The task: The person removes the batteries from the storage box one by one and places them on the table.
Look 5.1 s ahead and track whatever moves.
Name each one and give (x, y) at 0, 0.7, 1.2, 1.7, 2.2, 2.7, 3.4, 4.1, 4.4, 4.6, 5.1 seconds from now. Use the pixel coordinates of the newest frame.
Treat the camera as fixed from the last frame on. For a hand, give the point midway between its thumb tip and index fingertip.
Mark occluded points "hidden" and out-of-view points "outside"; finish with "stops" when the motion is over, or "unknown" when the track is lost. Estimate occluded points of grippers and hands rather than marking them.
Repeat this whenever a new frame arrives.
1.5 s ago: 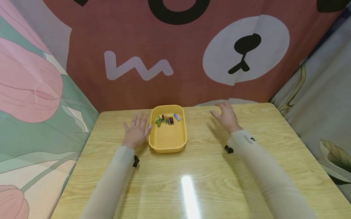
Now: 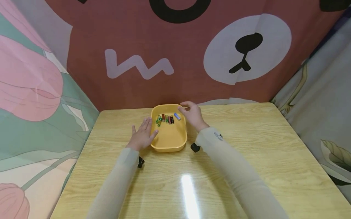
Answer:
right hand: (180, 105) (168, 104) (163, 105) (161, 109) (160, 114) (158, 116) (158, 118) (157, 120) (157, 119) (158, 118) (160, 115)

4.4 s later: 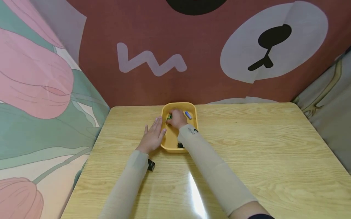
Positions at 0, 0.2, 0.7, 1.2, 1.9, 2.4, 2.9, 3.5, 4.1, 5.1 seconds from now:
green and gold battery: (169, 116) (170, 115) (170, 114) (171, 113) (172, 112) (176, 112) (179, 113) (182, 115) (187, 118) (201, 123)
right hand: (168, 118) (169, 117) (171, 114) (172, 112) (172, 112) (176, 111) (179, 113) (183, 115) (187, 118) (202, 123)

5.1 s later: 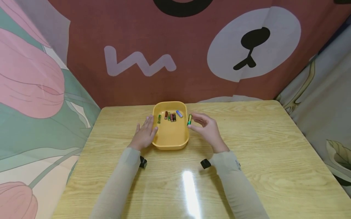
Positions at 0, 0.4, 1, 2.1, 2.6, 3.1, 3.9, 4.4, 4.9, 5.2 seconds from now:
green and gold battery: (190, 120) (193, 122) (195, 126) (192, 131) stops
right hand: (191, 120) (195, 122) (197, 126) (193, 131) stops

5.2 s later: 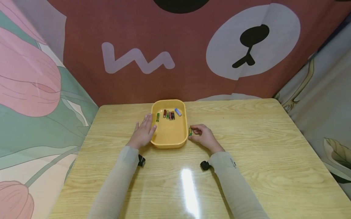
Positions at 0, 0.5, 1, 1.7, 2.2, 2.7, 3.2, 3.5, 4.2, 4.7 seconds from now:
right hand: (190, 132) (194, 130) (196, 127) (198, 120) (193, 114) (184, 106) (173, 101) (166, 101) (160, 105) (158, 110)

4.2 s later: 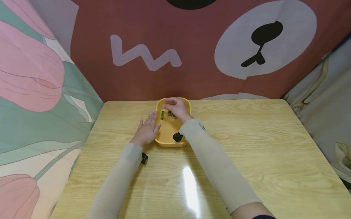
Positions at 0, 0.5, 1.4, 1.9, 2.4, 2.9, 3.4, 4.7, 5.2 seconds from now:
green battery: (162, 115) (162, 115) (162, 115) (163, 114) (164, 114) (164, 114) (163, 114) (165, 109) (169, 109)
right hand: (165, 103) (163, 108) (164, 111) (163, 113) (164, 114) (163, 116) (163, 116) (166, 110) (168, 109)

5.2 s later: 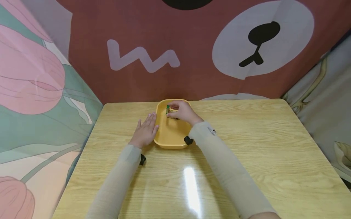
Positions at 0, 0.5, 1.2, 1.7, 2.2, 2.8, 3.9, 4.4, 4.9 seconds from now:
green battery: (168, 109) (171, 111) (177, 112) (185, 114) (193, 116) (197, 122) (199, 129) stops
right hand: (168, 110) (171, 111) (178, 113) (186, 114) (194, 117) (199, 122) (201, 129) stops

